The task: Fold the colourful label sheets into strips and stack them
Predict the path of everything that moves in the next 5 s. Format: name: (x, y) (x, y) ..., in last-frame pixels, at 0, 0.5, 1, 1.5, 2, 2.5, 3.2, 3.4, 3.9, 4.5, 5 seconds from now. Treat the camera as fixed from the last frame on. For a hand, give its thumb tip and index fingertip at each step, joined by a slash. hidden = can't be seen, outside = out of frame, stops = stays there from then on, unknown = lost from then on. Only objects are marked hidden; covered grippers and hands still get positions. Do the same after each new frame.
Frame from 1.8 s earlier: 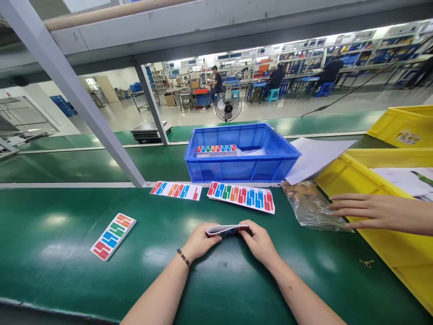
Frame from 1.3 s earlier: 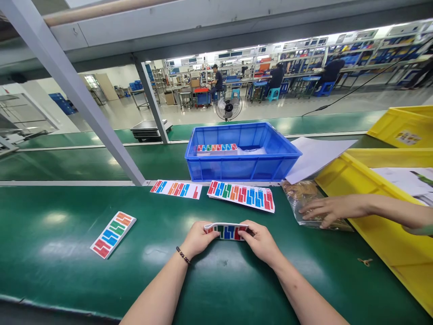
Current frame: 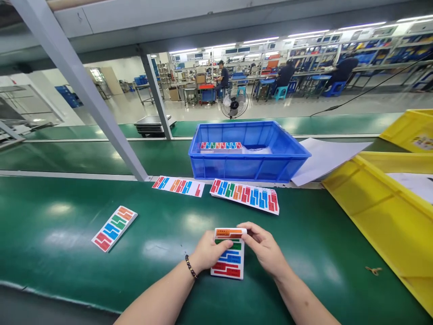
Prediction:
short stack of colourful label sheets: (229, 254) (231, 260) (229, 263) (228, 272) (227, 276) (228, 281) (230, 260) (231, 259) (230, 229) (231, 231) (232, 234)
left hand: (234, 241)/(236, 239) (236, 248)/(241, 247) (236, 250)/(235, 258) (235, 254)/(231, 264) (234, 258)/(232, 269) (239, 264)/(234, 273) (237, 247)/(240, 246) (237, 245)/(239, 245) (221, 228)/(224, 219) (218, 229)/(222, 230) (221, 235)/(221, 237)
right hand: (241, 233)/(237, 230) (242, 234)/(241, 241) (239, 237)/(236, 243) (235, 240)/(232, 249) (233, 242)/(231, 253) (232, 244)/(235, 256) (243, 230)/(245, 242) (243, 229)/(243, 239) (242, 234)/(244, 242) (245, 231)/(246, 235) (247, 232)/(243, 225)

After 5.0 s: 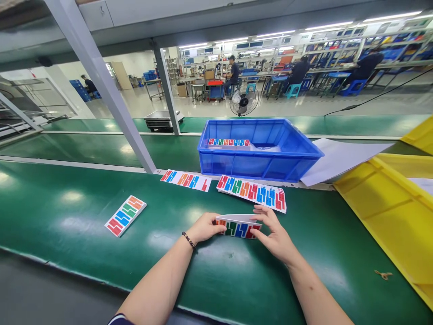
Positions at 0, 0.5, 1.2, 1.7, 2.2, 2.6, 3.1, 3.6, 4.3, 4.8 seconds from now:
short stack of colourful label sheets: (238, 227) (240, 268) (241, 259) (238, 225) (239, 226) (237, 223) (234, 221) (226, 219) (240, 242) (240, 248)
left hand: (227, 228)/(227, 230) (223, 253)/(228, 251) (224, 244)/(241, 248) (233, 222)/(237, 221) (230, 228)/(236, 225) (224, 224)/(229, 224) (225, 219)/(222, 222) (226, 212)/(225, 210) (244, 233)/(247, 241) (245, 237)/(248, 245)
right hand: (253, 227)/(249, 220) (265, 266)/(253, 267) (270, 262)/(255, 256) (253, 222)/(253, 229) (251, 226)/(250, 222) (249, 225)/(245, 227) (247, 223)/(244, 223) (231, 234)/(227, 228) (253, 221)/(245, 224) (253, 222)/(251, 230)

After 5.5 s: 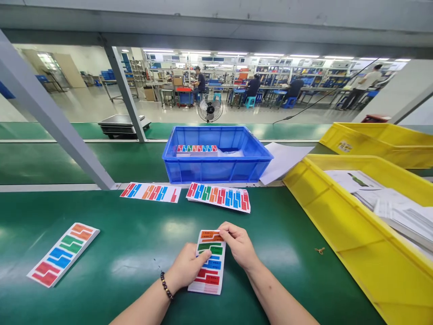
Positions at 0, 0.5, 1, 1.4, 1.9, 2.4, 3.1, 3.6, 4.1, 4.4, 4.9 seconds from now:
short stack of colourful label sheets: (208, 262) (208, 268) (209, 273) (207, 275) (207, 285) (207, 281) (205, 245) (204, 235) (204, 226) stops
left hand: (215, 251)/(212, 264) (216, 257)/(209, 269) (218, 262)/(212, 273) (213, 264)/(212, 275) (213, 270)/(209, 284) (214, 269)/(211, 279) (204, 236)/(210, 237) (192, 234)/(193, 216) (187, 227)/(187, 231) stops
right hand: (218, 230)/(218, 239) (216, 233)/(217, 244) (216, 236)/(221, 247) (213, 238)/(217, 249) (212, 240)/(221, 254) (213, 237)/(211, 241) (214, 238)/(209, 225) (218, 234)/(214, 233) (225, 226)/(224, 220) (224, 226)/(223, 229) (252, 207)/(255, 210)

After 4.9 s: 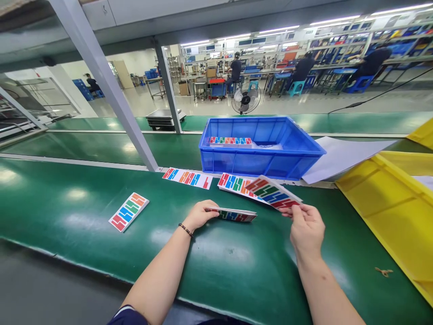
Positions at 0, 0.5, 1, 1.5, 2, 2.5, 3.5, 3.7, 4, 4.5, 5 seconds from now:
short stack of colourful label sheets: (234, 215) (234, 213) (234, 213) (233, 212) (232, 214) (228, 214) stops
right hand: (291, 203)/(294, 207) (260, 218)/(259, 218) (256, 218)/(255, 222) (264, 214)/(263, 218) (254, 211)/(250, 214) (284, 205)/(279, 204) (282, 206)/(282, 208) (273, 205)/(273, 208) (256, 216)/(255, 214) (256, 219)/(254, 222) (258, 216)/(258, 222)

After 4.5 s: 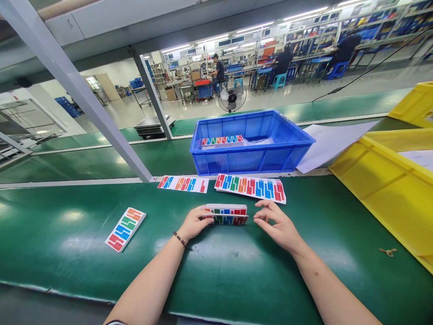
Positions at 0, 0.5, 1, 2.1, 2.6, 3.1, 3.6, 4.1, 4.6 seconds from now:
left hand: (213, 218)/(217, 218) (212, 217)/(215, 219) (214, 221)/(216, 222) (215, 222)/(218, 222) (216, 222)/(219, 220) (216, 223)/(219, 224) (216, 223)/(208, 198) (220, 221)/(214, 201) (220, 225)/(217, 204)
right hand: (257, 218)/(256, 222) (259, 215)/(260, 221) (256, 214)/(254, 217) (281, 199)/(282, 201) (251, 223)/(251, 228) (276, 201)/(278, 204) (245, 223)/(243, 221) (245, 217)/(245, 205) (244, 216)/(243, 209)

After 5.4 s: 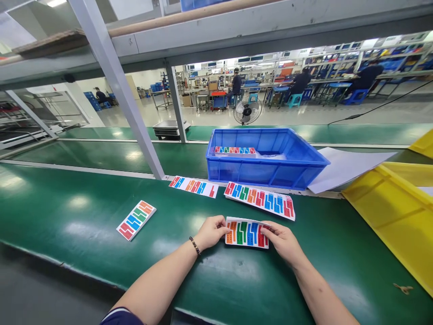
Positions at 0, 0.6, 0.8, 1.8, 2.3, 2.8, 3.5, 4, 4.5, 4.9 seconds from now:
short stack of colourful label sheets: (246, 234) (243, 237) (248, 231) (241, 232) (231, 235) (231, 240) (175, 207) (136, 217) (137, 218) (131, 221)
left hand: (232, 229)/(224, 230) (230, 220)/(224, 231) (235, 229)/(232, 231) (230, 221)/(227, 224) (227, 227)/(233, 228) (223, 237)/(231, 239) (180, 221)/(174, 192) (144, 221)/(137, 202) (157, 210)/(144, 193) (234, 226)/(234, 212)
right hand: (258, 228)/(255, 227) (255, 230)/(251, 228) (260, 227)/(255, 224) (255, 229)/(256, 229) (247, 237)/(243, 223) (246, 234)/(239, 237) (255, 224)/(255, 223) (263, 225)/(261, 226) (262, 221)/(260, 219) (274, 212)/(270, 199)

